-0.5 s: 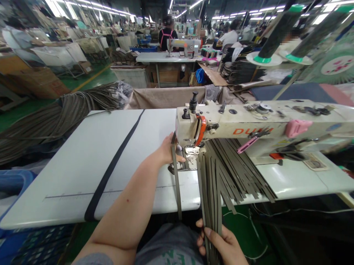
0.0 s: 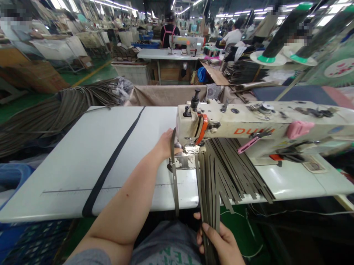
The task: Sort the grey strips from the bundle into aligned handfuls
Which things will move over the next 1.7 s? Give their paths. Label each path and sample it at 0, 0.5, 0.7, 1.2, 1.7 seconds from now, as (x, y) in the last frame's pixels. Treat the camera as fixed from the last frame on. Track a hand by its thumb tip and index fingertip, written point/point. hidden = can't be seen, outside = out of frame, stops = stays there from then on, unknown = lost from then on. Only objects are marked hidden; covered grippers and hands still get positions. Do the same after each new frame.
grey strip: hidden (197, 196) (192, 195) (192, 192) (192, 190)
right hand: (205, 220)/(197, 216) (203, 217)/(202, 216) (199, 217)/(203, 219) (196, 210)/(200, 212) (196, 206)/(199, 210)

